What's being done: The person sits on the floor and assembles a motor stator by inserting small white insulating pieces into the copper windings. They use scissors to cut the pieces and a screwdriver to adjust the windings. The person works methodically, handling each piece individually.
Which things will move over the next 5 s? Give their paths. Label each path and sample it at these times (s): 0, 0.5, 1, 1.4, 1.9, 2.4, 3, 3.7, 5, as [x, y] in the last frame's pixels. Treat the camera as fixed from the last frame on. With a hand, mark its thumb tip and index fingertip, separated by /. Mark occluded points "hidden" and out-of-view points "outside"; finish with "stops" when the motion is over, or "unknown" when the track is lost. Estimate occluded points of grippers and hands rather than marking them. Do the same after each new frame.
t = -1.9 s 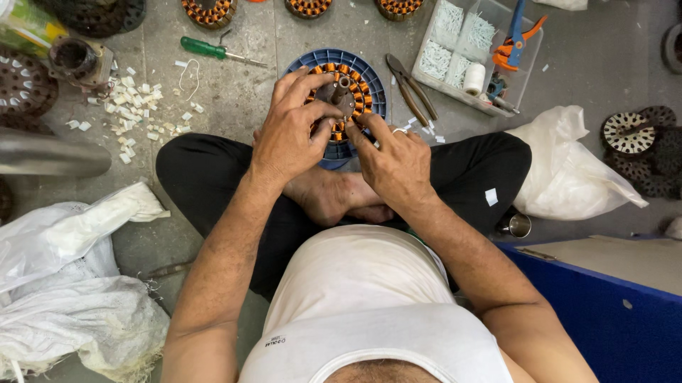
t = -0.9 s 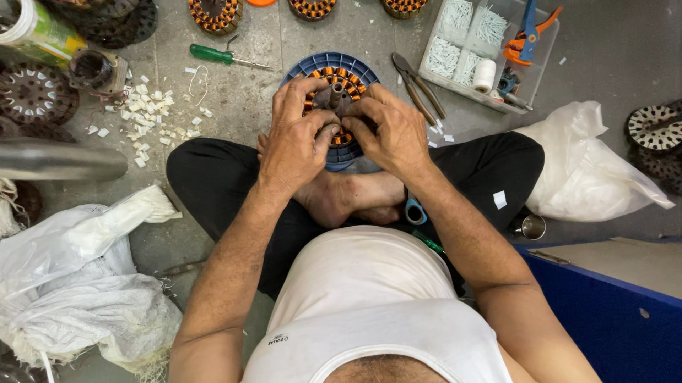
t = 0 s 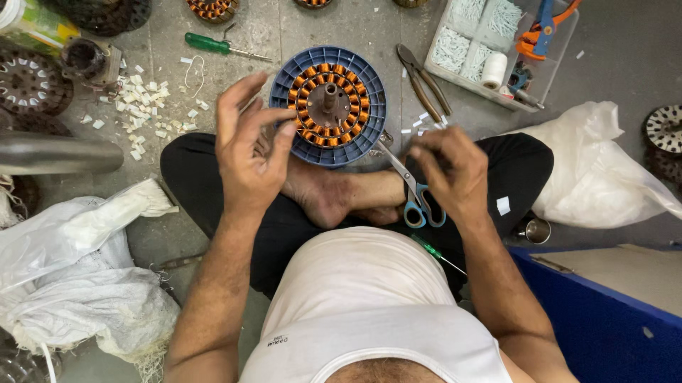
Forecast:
left hand: [297, 124]/[293, 116] [330, 172]/[326, 163] [354, 203]/[352, 193] [358, 200]/[354, 186] [355, 202]/[351, 188] [355, 199]/[352, 186] [352, 199]/[348, 188] [353, 194]/[348, 189] [330, 171]/[325, 166]
right hand: [413, 153]/[417, 141] [426, 217]/[426, 207] [500, 139]/[507, 132] [488, 71]/[495, 58] [470, 8]/outside [470, 11]/[481, 1] [475, 0]/outside outside [330, 140]/[339, 129]

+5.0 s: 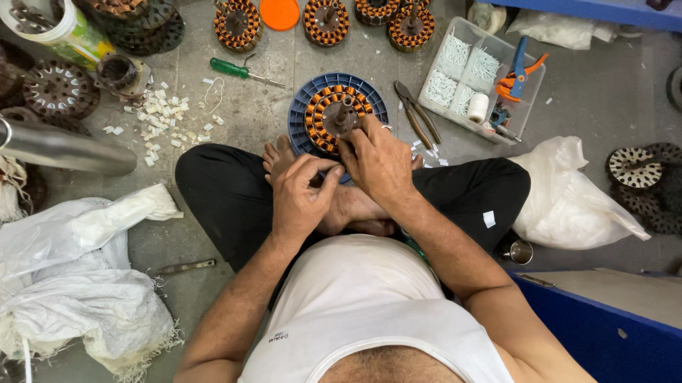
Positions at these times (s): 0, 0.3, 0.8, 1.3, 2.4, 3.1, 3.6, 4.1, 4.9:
thin white insulating sleeve: hidden hidden [376, 120] [385, 113] [364, 122] hidden hidden hidden [348, 134]
left hand: [340, 169]/[336, 164] [350, 162]/[344, 148] [364, 141]/[362, 130] [369, 137]/[367, 129] [363, 139]/[361, 120] [358, 124]/[355, 116] [358, 124]/[355, 116] [339, 157]/[316, 119] [349, 146]/[342, 136]
right hand: [341, 145]/[349, 136] [357, 135]/[366, 132] [381, 118]/[384, 112] [379, 124]/[396, 91] [365, 132]/[386, 84] [356, 141]/[382, 76] [353, 146]/[368, 85] [355, 148]/[356, 129] [354, 137]/[355, 126]

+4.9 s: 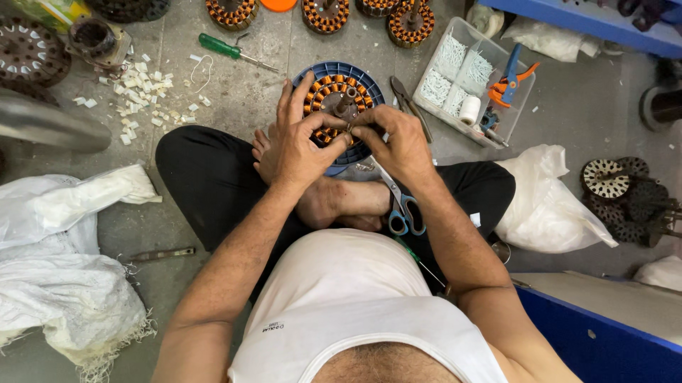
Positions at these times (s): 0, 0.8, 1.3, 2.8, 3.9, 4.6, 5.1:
right hand: [355, 130]/[357, 120] [358, 115]/[360, 113] [357, 115]/[360, 113] [369, 136]/[352, 118] [372, 132]/[372, 113] [361, 126]/[369, 130] [371, 161]/[360, 124]

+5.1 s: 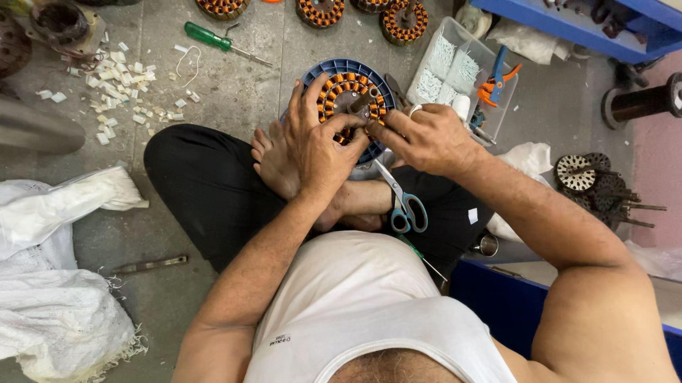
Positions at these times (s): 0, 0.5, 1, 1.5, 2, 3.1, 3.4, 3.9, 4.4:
copper-wound motor stator: [351, 107] [350, 108] [351, 108] [350, 109] [347, 109] [342, 109] [337, 104] [348, 106] [384, 108]
small white insulating paper piece: hidden hidden hidden hidden hidden hidden hidden [467, 217] [419, 223]
left hand: [364, 135]/[361, 126] [362, 133]/[360, 128] [363, 135]/[360, 127] [361, 134]/[360, 128] [359, 135]/[359, 129] [348, 138]/[345, 131] [332, 138]/[337, 125] [339, 136]/[338, 127] [411, 227]/[410, 207]
right hand: [386, 160]/[377, 123] [369, 125]/[377, 129] [386, 153]/[378, 125] [379, 129]/[390, 123] [369, 126]/[383, 124] [494, 168]/[502, 164] [468, 212]/[476, 208] [466, 220]/[471, 213] [430, 230]/[433, 218]

